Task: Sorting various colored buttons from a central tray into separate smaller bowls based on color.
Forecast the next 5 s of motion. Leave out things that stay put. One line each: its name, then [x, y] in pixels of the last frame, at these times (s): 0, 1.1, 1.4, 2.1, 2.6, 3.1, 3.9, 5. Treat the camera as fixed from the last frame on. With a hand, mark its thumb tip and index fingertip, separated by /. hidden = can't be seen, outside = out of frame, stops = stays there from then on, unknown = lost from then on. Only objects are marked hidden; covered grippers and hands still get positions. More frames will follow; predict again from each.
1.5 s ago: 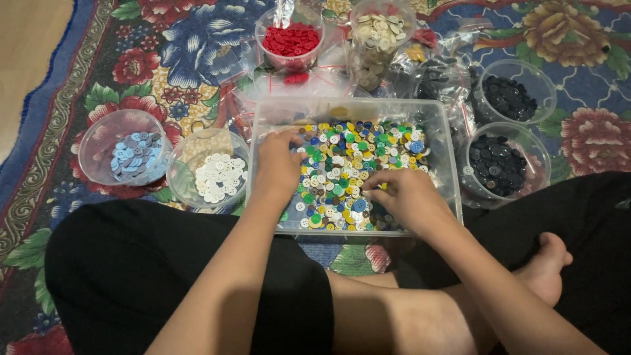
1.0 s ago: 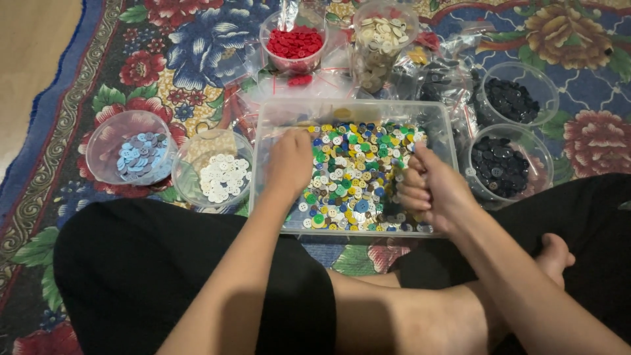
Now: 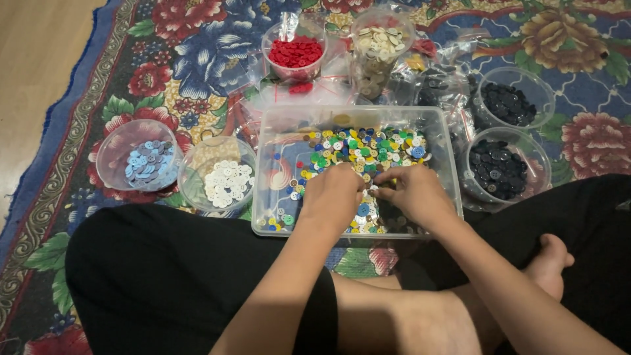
handful of white buttons: hidden [406, 175] hidden hidden hidden hidden [401, 153] [409, 161]
left hand: [356, 192]/[360, 190] [337, 169]/[343, 163] [336, 172]/[341, 171] [322, 128]/[336, 132] [335, 183]/[338, 181] [344, 180]/[342, 179] [329, 154]/[335, 154] [316, 124]/[323, 140]
right hand: [379, 197]/[379, 188] [399, 142]/[394, 152] [357, 186]/[357, 181] [383, 136]/[379, 159] [351, 167]/[344, 166] [383, 150]/[382, 149] [396, 129]/[391, 137] [351, 171]/[353, 168]

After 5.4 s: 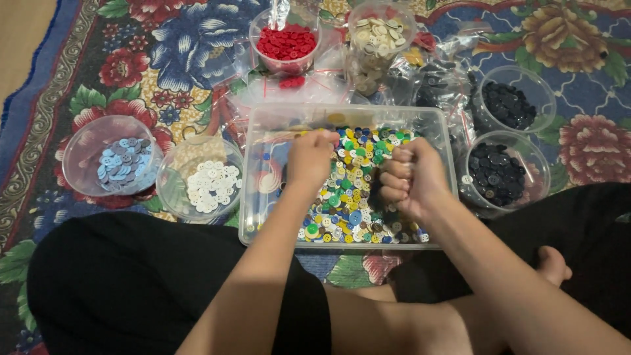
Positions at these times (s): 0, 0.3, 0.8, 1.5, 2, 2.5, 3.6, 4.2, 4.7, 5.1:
left hand: [330, 139]/[336, 141] [342, 157]/[343, 156] [317, 120]/[321, 137] [341, 151]/[343, 157] [314, 152]/[308, 162] [160, 143]/[175, 138] [333, 208]/[336, 178] [339, 215]/[349, 215] [345, 206]/[346, 205] [338, 187]/[343, 180]
right hand: [401, 145]/[408, 161] [407, 138]/[402, 158] [378, 154]/[373, 155] [378, 144]/[379, 154] [369, 142]/[364, 170] [151, 166]/[139, 163] [391, 196]/[384, 174] [374, 228]/[371, 223] [397, 187]/[394, 176] [394, 155]/[399, 170]

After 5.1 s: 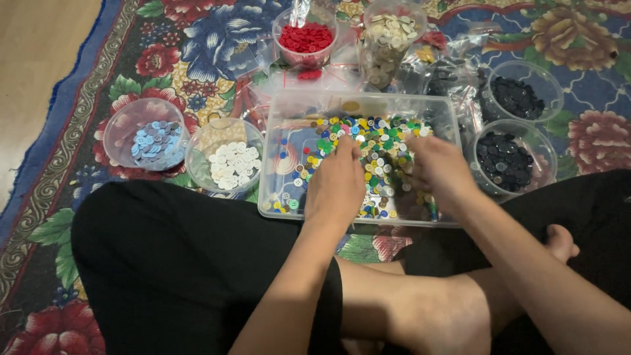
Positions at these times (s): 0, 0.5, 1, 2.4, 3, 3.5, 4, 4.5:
handful of white buttons: hidden hidden hidden [312, 160] hidden hidden [312, 182] hidden
left hand: [351, 163]/[356, 158] [350, 170]/[358, 168] [355, 185]/[361, 191] [304, 119]/[313, 135] [322, 211]/[322, 200] [328, 185]/[329, 194] [332, 148]/[345, 148] [368, 191]/[375, 190]
right hand: [405, 137]/[410, 152] [391, 168]/[388, 156] [390, 172]/[386, 164] [395, 187]/[391, 179] [387, 200]/[378, 193] [414, 148]/[419, 160] [395, 172]/[396, 178] [397, 194]/[390, 191]

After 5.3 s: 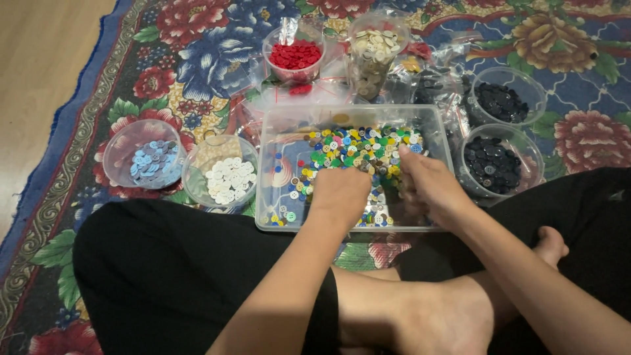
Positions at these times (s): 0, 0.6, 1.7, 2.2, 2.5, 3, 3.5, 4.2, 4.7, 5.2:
handful of white buttons: hidden hidden hidden hidden hidden hidden hidden hidden [347, 162] [321, 177]
handful of white buttons: hidden hidden hidden hidden hidden hidden hidden hidden [398, 169] [417, 151]
left hand: [353, 188]/[355, 196] [346, 162]/[352, 168] [350, 216]/[353, 221] [350, 216]/[355, 209] [345, 213]/[352, 208] [352, 192]/[353, 192] [348, 180]/[348, 181] [349, 174]/[349, 183] [337, 159]/[345, 169] [319, 139]/[338, 138]
right hand: [404, 149]/[405, 177] [389, 222]/[383, 218] [376, 173]/[384, 199] [394, 220]/[385, 219] [392, 228]/[385, 227] [386, 177]/[386, 182] [385, 159]/[388, 177] [379, 172]/[379, 178] [399, 157]/[401, 168] [418, 133]/[424, 135]

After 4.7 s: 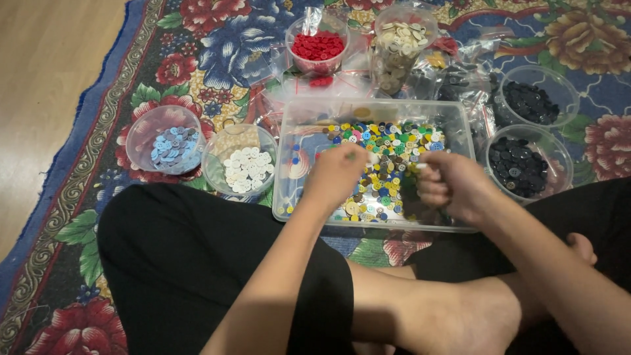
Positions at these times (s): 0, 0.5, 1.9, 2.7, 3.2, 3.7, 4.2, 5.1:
handful of white buttons: [372, 158] [343, 171] [357, 157] hidden hidden hidden [348, 178] hidden
handful of white buttons: [422, 167] [446, 150] [448, 146] hidden hidden [456, 161] hidden hidden
left hand: [362, 154]/[368, 165] [343, 133]/[362, 133] [359, 129]/[357, 135] [380, 161]/[383, 164] [368, 156]/[371, 159] [387, 155]/[388, 157] [335, 150]/[347, 145] [305, 125]/[300, 110]
right hand: [424, 154]/[426, 166] [448, 130]/[454, 133] [446, 132]/[449, 147] [411, 161]/[409, 167] [423, 141]/[420, 159] [452, 136]/[459, 154] [400, 140]/[392, 159] [315, 112]/[315, 111]

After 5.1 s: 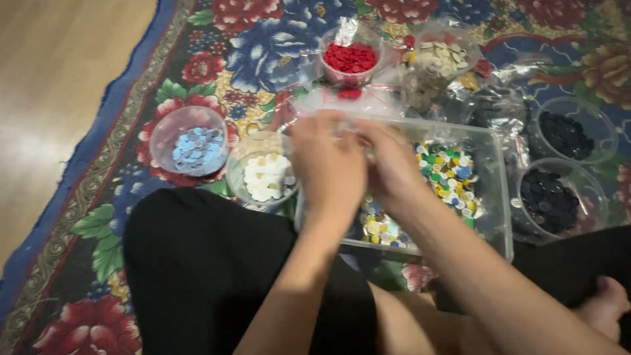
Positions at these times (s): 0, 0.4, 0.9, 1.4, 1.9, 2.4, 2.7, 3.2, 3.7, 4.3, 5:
left hand: [347, 137]/[344, 121] [402, 161]/[406, 168] [376, 151]/[385, 138] [390, 178]/[389, 156] [381, 156]/[381, 154] [365, 142]/[376, 149] [360, 150]/[367, 164] [381, 182]/[386, 176] [389, 178]/[390, 170] [377, 175]/[384, 172] [354, 186]/[358, 183]
right hand: [355, 123]/[352, 121] [419, 184]/[416, 177] [450, 166]/[449, 161] [445, 177]/[444, 185] [428, 174]/[424, 175] [471, 152]/[454, 155] [432, 189]/[429, 185] [446, 191]/[439, 184] [446, 161]/[444, 173] [403, 182]/[401, 174] [418, 181]/[419, 180]

